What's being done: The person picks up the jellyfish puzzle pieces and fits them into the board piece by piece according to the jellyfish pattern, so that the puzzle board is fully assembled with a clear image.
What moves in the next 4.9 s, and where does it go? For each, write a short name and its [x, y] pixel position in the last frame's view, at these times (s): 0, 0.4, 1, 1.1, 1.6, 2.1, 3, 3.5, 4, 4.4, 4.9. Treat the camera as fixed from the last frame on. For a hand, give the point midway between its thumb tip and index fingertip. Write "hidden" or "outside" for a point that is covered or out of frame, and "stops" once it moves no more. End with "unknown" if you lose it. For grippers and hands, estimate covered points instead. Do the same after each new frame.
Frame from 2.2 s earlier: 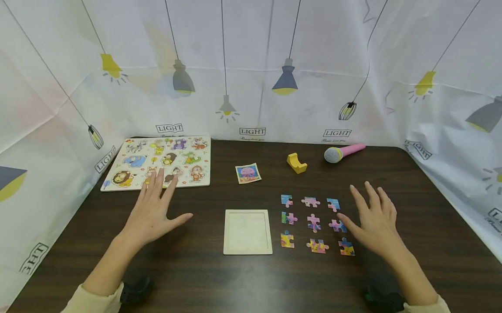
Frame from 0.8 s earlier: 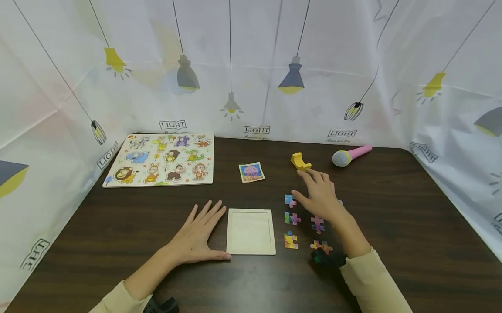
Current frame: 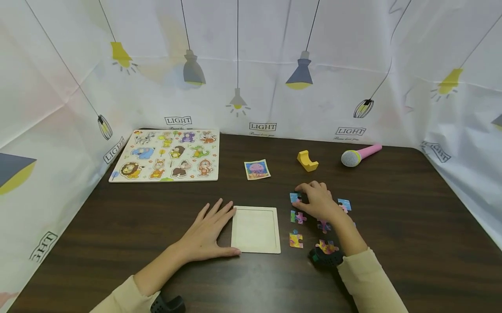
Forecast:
blue and pink corner puzzle piece: [296, 198] [296, 199] [298, 194] [298, 194] [289, 192] [279, 193] [253, 212] [246, 213] stops
right hand: [302, 195] [303, 198] [302, 194] [302, 194] [295, 190] [285, 190] [262, 208] [257, 209] [255, 213] stops

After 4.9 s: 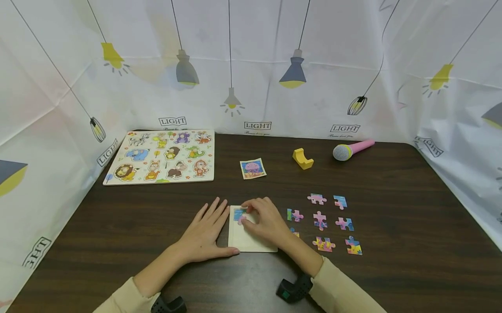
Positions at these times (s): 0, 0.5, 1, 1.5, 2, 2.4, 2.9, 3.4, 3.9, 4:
right hand: [251, 212] [251, 213] [250, 214] [250, 215] [251, 213] [264, 208] [294, 197] [321, 190] [329, 192] [329, 193]

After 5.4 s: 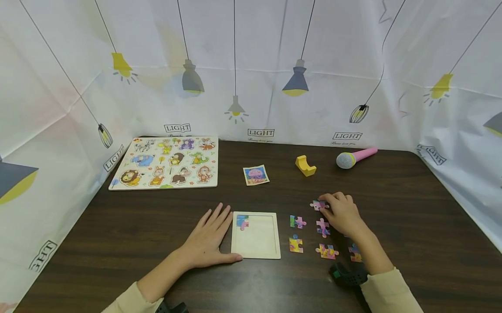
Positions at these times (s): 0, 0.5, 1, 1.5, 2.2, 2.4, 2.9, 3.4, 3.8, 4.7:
pink jellyfish head puzzle piece: [319, 205] [321, 207] [320, 206] [315, 206] [287, 209] [280, 212] [268, 221] [257, 222] [252, 221] [252, 221]
right hand: [326, 203] [329, 205] [329, 204] [326, 200] [298, 203] [291, 207] [278, 214] [269, 216] [265, 216] [263, 218]

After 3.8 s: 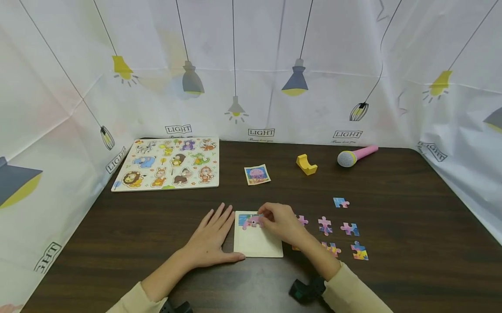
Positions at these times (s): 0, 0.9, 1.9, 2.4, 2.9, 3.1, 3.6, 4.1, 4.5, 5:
right hand: [267, 215] [264, 217] [261, 220] [263, 219] [273, 215] [284, 212] [322, 200] [355, 204] [354, 205] [351, 204]

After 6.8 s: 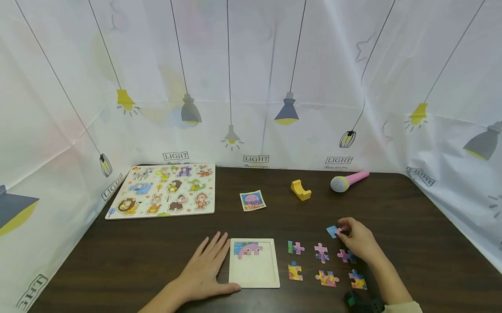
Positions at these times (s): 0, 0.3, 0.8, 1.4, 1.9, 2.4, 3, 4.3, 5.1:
blue corner puzzle piece with pink tab: [333, 231] [334, 231] [334, 232] [336, 231] [337, 227] [329, 218] [297, 224] [270, 239] [266, 243]
right hand: [344, 227] [343, 229] [344, 231] [344, 227] [342, 227] [338, 219] [308, 226] [280, 236] [274, 241]

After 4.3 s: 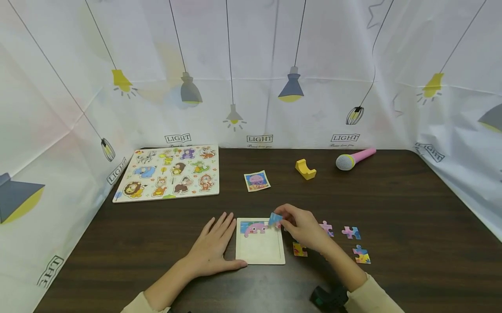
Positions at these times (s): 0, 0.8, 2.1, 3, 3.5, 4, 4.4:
right hand: [285, 217] [279, 222] [275, 224] [276, 226] [291, 222] [309, 220] [310, 223]

